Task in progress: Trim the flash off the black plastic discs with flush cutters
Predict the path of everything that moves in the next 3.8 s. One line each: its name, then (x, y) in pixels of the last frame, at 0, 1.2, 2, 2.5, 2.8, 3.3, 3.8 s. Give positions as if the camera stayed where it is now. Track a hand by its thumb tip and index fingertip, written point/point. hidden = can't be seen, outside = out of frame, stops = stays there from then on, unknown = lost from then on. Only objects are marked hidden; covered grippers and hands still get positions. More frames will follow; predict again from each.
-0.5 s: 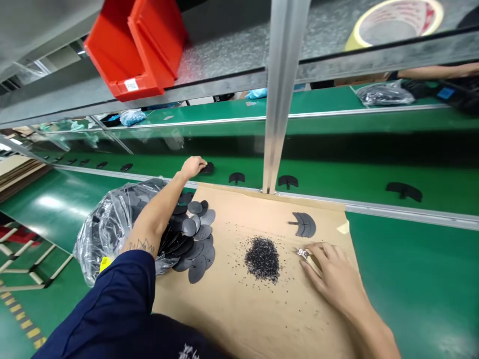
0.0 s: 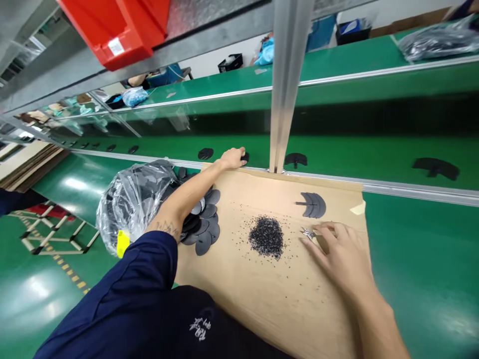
black plastic crescent piece with stem: (245, 157) (266, 231) (264, 231) (263, 228) (263, 227) (263, 230) (255, 237)
black plastic oval disc: hidden (206, 178) (251, 230) (256, 231) (256, 231) (257, 234) hidden
left hand: (243, 161)/(242, 155) (209, 176)/(207, 178) (256, 228)/(256, 219) (254, 227)/(255, 216) (253, 229)/(257, 216) (255, 231)/(259, 218) (256, 241)/(262, 231)
right hand: (304, 235)/(309, 229) (264, 228)/(268, 223) (265, 231)/(269, 234) (264, 231)/(269, 235) (263, 231)/(268, 235) (263, 232)/(270, 239) (259, 242)/(257, 237)

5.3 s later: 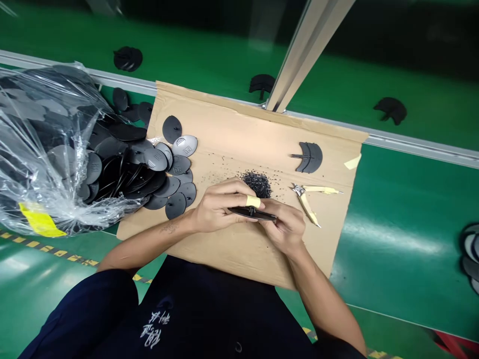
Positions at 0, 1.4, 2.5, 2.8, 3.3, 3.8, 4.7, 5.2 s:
flush cutters with yellow handles: (308, 196) (308, 196) (277, 204) (273, 206) (278, 212) (276, 221) (282, 213) (282, 213)
black plastic crescent piece with stem: (256, 213) (239, 231) (242, 194) (243, 195) (249, 205) (253, 206) (262, 211) (263, 211)
left hand: (259, 217)/(266, 207) (254, 224)/(252, 224) (256, 204)/(252, 191) (257, 206)/(253, 193) (258, 217)/(262, 205) (257, 211)/(257, 201) (246, 200)/(268, 200) (248, 204)/(267, 204)
right hand: (255, 210)/(250, 210) (258, 223)/(258, 222) (272, 206)/(271, 193) (264, 211)/(265, 194) (266, 212)/(266, 199) (267, 214)/(265, 209) (279, 206)/(275, 196) (285, 205)/(278, 200)

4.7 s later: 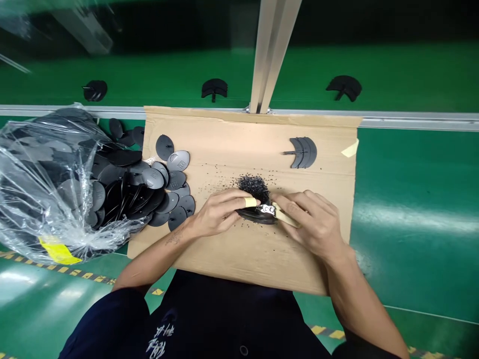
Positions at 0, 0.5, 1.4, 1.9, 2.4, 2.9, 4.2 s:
flush cutters with yellow handles: (278, 213) (279, 214) (283, 227) (302, 189) (308, 181) (305, 187) (305, 187)
black plastic crescent piece with stem: (256, 215) (258, 215) (253, 241) (196, 118) (161, 108) (121, 95) (121, 95)
black plastic crescent piece with stem: (214, 89) (214, 89) (214, 89) (214, 89) (214, 89) (232, 124) (269, 218)
black plastic oval disc: (178, 161) (178, 161) (178, 161) (178, 161) (178, 161) hidden (254, 207)
left hand: (241, 205)/(261, 202) (243, 209)/(261, 206) (255, 216)/(269, 208) (198, 116)/(204, 120) (185, 80)/(179, 71) (226, 123)/(232, 126) (255, 196)/(239, 202)
right hand: (275, 207)/(270, 197) (282, 204)/(273, 200) (277, 217)/(269, 215) (290, 191)/(294, 177) (302, 181)/(305, 168) (285, 194)/(292, 170) (263, 212)/(271, 211)

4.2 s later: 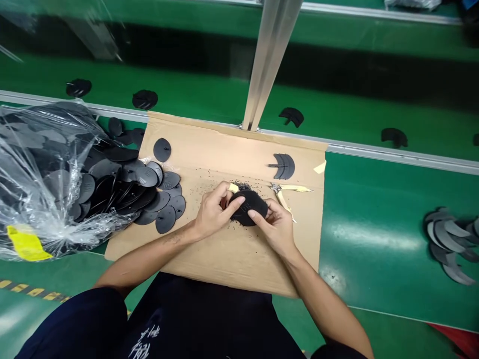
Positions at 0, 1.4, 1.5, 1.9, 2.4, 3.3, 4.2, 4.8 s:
flush cutters with yellow handles: (286, 194) (286, 194) (286, 194) (286, 194) (286, 194) (282, 199) (264, 219) (267, 213)
black plastic crescent piece with stem: (253, 207) (246, 213) (245, 213) (246, 217) (245, 220) (232, 210) (234, 215) (234, 206)
left hand: (242, 198)/(228, 202) (249, 214)/(251, 203) (247, 214)/(251, 203) (245, 218)/(250, 210) (245, 219)/(249, 213) (243, 212)/(245, 201) (245, 220)/(245, 209) (242, 208)/(240, 198)
right hand: (248, 210)/(255, 212) (249, 213)/(247, 210) (250, 215)/(247, 208) (252, 219)/(246, 210) (251, 220)/(243, 212) (276, 203)/(267, 187) (256, 219)/(253, 205) (253, 219)/(256, 202)

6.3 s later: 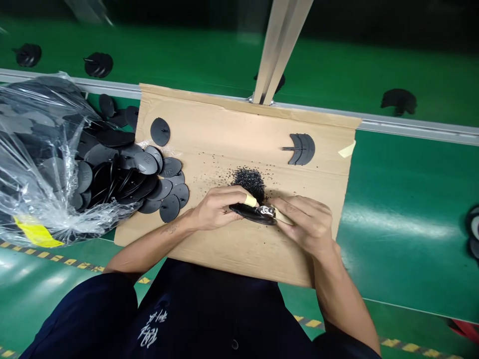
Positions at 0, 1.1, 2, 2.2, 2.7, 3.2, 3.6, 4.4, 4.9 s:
flush cutters with yellow handles: (278, 214) (307, 187) stops
black plastic crescent piece with stem: (252, 213) (250, 222) (170, 81) (155, 54) stops
black plastic crescent piece with stem: (281, 82) (281, 82) (253, 90) (250, 91) (241, 129) (263, 193) (272, 191) (272, 199) (270, 198)
black plastic oval disc: (160, 132) (160, 132) (160, 132) (160, 132) (160, 132) (164, 128) (212, 159) (249, 192) (250, 194)
left hand: (252, 211)/(257, 206) (261, 193)/(260, 195) (226, 65)/(222, 52) (263, 81)/(260, 70) (224, 127)/(228, 129) (170, 126)/(179, 131) (207, 147)/(220, 148) (237, 188)/(249, 189) (234, 189)/(254, 191)
right hand: (270, 208)/(264, 200) (267, 207)/(264, 209) (286, 193)/(277, 191) (283, 192)/(274, 192) (270, 196)/(271, 178) (256, 192)/(253, 182) (260, 190)/(258, 179) (263, 196)/(260, 193) (258, 197)/(258, 189)

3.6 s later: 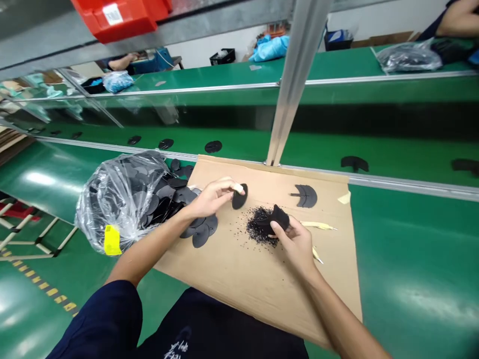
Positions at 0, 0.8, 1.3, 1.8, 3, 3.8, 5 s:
flush cutters with yellow handles: (314, 233) (314, 233) (314, 233) (314, 233) (314, 233) (314, 233) (305, 225)
black plastic crescent piece with stem: (279, 218) (279, 223) (278, 223) (278, 225) (263, 229) (262, 232) (251, 229)
black plastic oval disc: (239, 196) (263, 222) (263, 224) (264, 225) hidden hidden hidden
left hand: (236, 190)/(243, 192) (254, 220)/(263, 221) (252, 221)/(267, 223) (252, 222)/(266, 222) (264, 236)/(268, 224) (264, 239)/(266, 232) (263, 237)/(263, 230)
right hand: (271, 220)/(269, 216) (274, 224)/(272, 227) (270, 225)/(270, 224) (268, 225)/(276, 230) (267, 236)/(261, 231) (265, 239)/(258, 233) (300, 229)/(291, 216)

